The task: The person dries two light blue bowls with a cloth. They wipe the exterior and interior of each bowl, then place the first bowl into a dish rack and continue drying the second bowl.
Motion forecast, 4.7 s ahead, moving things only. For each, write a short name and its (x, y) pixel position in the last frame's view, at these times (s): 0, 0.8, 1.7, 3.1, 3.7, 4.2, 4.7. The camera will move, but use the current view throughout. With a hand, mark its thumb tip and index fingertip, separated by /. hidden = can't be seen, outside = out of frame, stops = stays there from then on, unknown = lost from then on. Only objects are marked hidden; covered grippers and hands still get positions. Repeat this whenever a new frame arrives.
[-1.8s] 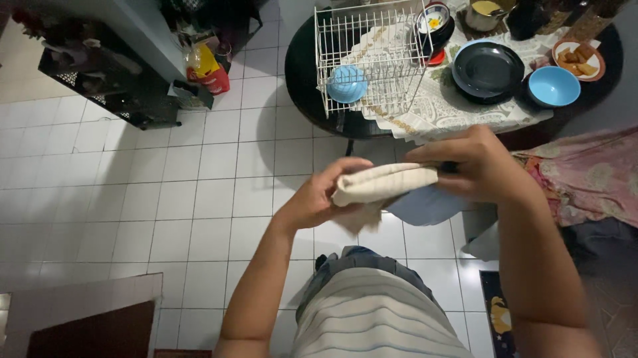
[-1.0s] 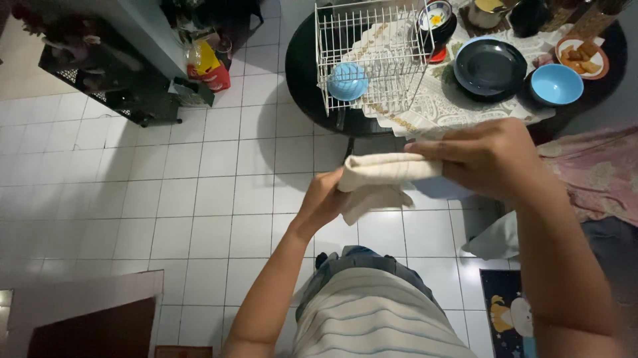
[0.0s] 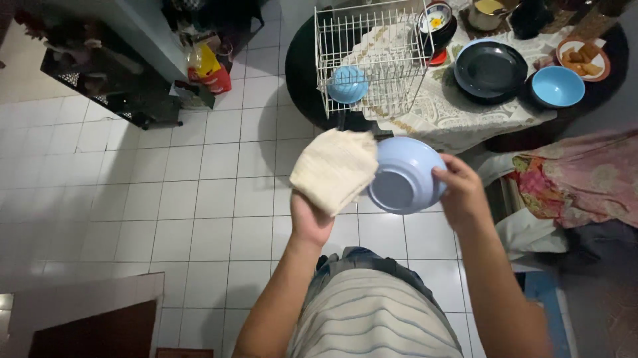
cream dish cloth: (335, 169) (361, 192) (354, 200) (318, 194) (318, 194) (368, 179) (365, 195)
pale lavender-blue bowl: (405, 175) (380, 201) (383, 193) (359, 209) (364, 190) (359, 187) (377, 194)
left hand: (328, 182)/(319, 152) (375, 196)/(360, 153) (372, 228)/(351, 186) (325, 177)/(337, 169) (319, 201)/(311, 178) (373, 216)/(378, 175) (365, 222)/(362, 207)
right hand: (437, 164)/(432, 154) (406, 201)/(386, 212) (427, 183)/(400, 174) (376, 249)/(392, 253) (396, 231)/(404, 166) (378, 219)/(404, 169) (403, 208)/(410, 167)

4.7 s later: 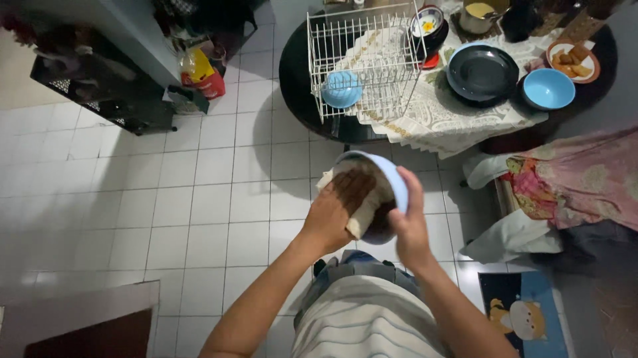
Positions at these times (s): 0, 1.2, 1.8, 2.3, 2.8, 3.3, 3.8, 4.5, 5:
cream dish cloth: (359, 197) (330, 205) (360, 223) (350, 217) (349, 205) (318, 194) (382, 183) (357, 168) (398, 180)
pale lavender-blue bowl: (371, 196) (361, 206) (367, 196) (376, 217) (389, 198) (368, 194) (391, 190) (386, 197) (385, 183)
left hand: (359, 223)/(357, 209) (340, 203)/(344, 192) (375, 242)/(362, 219) (351, 230)/(359, 209) (352, 207)/(353, 212) (318, 186)/(325, 181) (378, 215)/(392, 188) (360, 176)/(368, 152) (405, 212)/(421, 185)
right hand: (396, 210)/(403, 168) (353, 266)/(355, 203) (370, 232)/(377, 175) (382, 225)/(382, 171) (423, 170)/(400, 171) (419, 187)/(394, 183) (416, 191)/(407, 194) (428, 199)/(418, 201) (428, 193)/(412, 188)

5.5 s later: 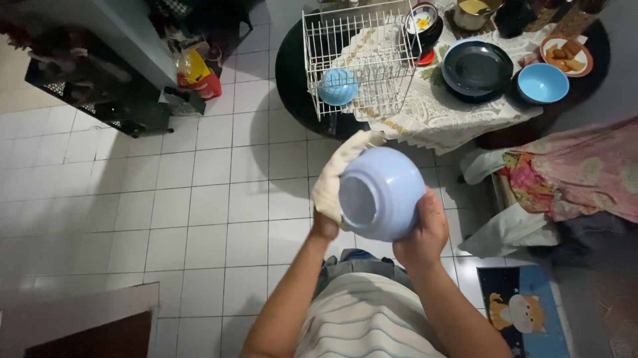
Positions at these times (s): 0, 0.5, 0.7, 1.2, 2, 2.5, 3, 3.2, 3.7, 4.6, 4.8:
cream dish cloth: (337, 171) (380, 185) (338, 184) (324, 230) (378, 230) (366, 211) (379, 198) (373, 200) (349, 204) (378, 198) (387, 193)
pale lavender-blue bowl: (382, 194) (368, 204) (362, 209) (379, 193) (360, 185) (375, 197) (400, 187) (394, 189) (362, 192) (354, 202) (356, 200)
left hand: (352, 182)/(363, 164) (393, 213)/(400, 180) (346, 170)/(360, 151) (375, 218)/(378, 199) (374, 232)/(376, 214) (354, 216)/(371, 196) (367, 204)/(354, 173) (349, 196)/(363, 189) (346, 208)/(327, 170) (327, 204)/(340, 185) (314, 200)/(339, 183)
right hand: (432, 191)/(414, 188) (412, 180)/(378, 184) (372, 216)/(380, 229) (433, 180)/(407, 181) (408, 186)/(376, 169) (430, 196)/(383, 196) (433, 187)/(391, 176) (424, 190)/(389, 179) (374, 213)/(370, 186) (417, 190)/(422, 173) (431, 184)/(441, 166)

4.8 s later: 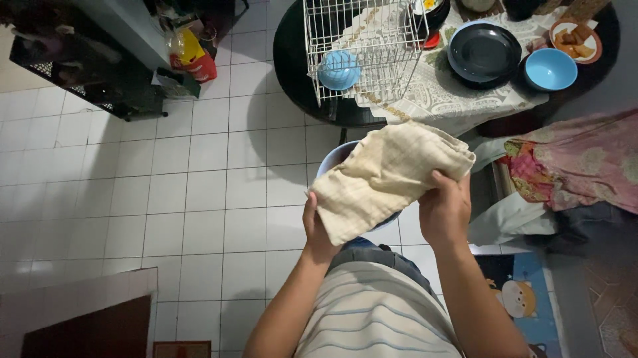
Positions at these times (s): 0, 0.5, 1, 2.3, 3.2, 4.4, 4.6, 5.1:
cream dish cloth: (391, 179) (420, 158) (367, 182) (383, 171) (405, 154) (412, 184) (458, 166) (412, 180)
pale lavender-blue bowl: (359, 186) (362, 187) (368, 185) (390, 178) (378, 186) (377, 175) (402, 154) (351, 170)
left hand: (316, 186)/(341, 168) (329, 188)/(351, 175) (339, 188)/(335, 167) (381, 187)/(367, 144) (366, 202)/(374, 162) (350, 185)/(332, 146) (349, 170)/(349, 172) (324, 175)/(340, 152)
right hand: (436, 170)/(447, 151) (454, 167)/(463, 145) (389, 206)/(373, 188) (375, 179)/(375, 162) (392, 161)/(399, 149) (396, 186)/(402, 172) (436, 165)/(447, 149) (408, 203)/(405, 163)

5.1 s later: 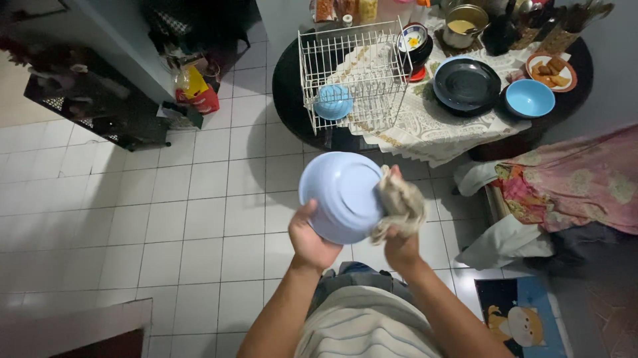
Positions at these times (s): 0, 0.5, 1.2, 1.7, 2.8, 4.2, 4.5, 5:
cream dish cloth: (399, 206) (355, 233) (346, 207) (377, 156) (384, 178) (373, 219) (402, 185) (453, 158)
pale lavender-blue bowl: (342, 197) (380, 197) (343, 189) (356, 174) (367, 214) (357, 211) (366, 186) (349, 135)
left hand: (316, 203)/(331, 180) (347, 237)/(356, 239) (317, 184)/(339, 211) (324, 182)/(313, 214) (344, 205)/(334, 235) (351, 231)/(316, 176) (374, 186)/(340, 149) (369, 128)/(345, 99)
right hand: (395, 228)/(392, 190) (352, 263)/(336, 221) (331, 232)/(350, 192) (373, 147)/(372, 144) (380, 184)/(378, 178) (386, 185)/(363, 192) (404, 163)/(401, 176) (463, 138)/(457, 151)

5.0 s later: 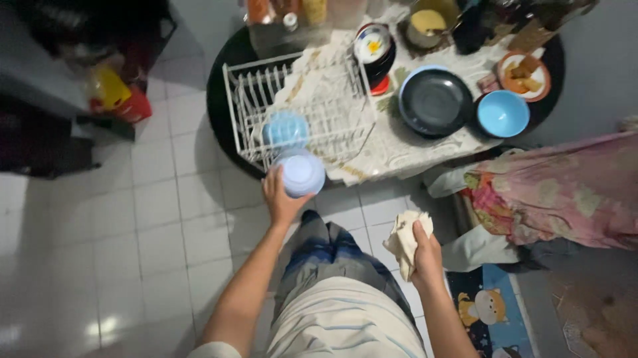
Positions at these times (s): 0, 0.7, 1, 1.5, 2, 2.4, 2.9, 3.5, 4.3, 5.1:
cream dish cloth: (407, 240) (438, 192) (447, 191) (505, 133) (496, 131) (497, 131) (495, 138) (478, 169) (467, 194) (433, 212)
pale lavender-blue bowl: (299, 173) (289, 138) (290, 133) (299, 122) stops
bright sky-blue bowl: (502, 113) (502, 113) (502, 113) (502, 113) (512, 103) (514, 101) (521, 99) (415, 125) (447, 189) (392, 213)
left hand: (313, 194)/(280, 165) (309, 141)/(276, 133) (307, 132)/(275, 119) (319, 137)/(312, 137) (431, 101)/(430, 99) (445, 72)/(450, 68) (437, 97)/(442, 95) (389, 99)/(414, 104) (447, 165)/(456, 163) (367, 220)/(386, 214)
right hand: (415, 220)/(411, 224) (448, 179)/(446, 183) (472, 182)/(474, 177) (527, 107)/(521, 115) (515, 116)/(515, 127) (521, 111)/(515, 122) (519, 119)/(509, 130) (517, 152)/(497, 146) (453, 193)/(468, 181) (425, 217)/(434, 207)

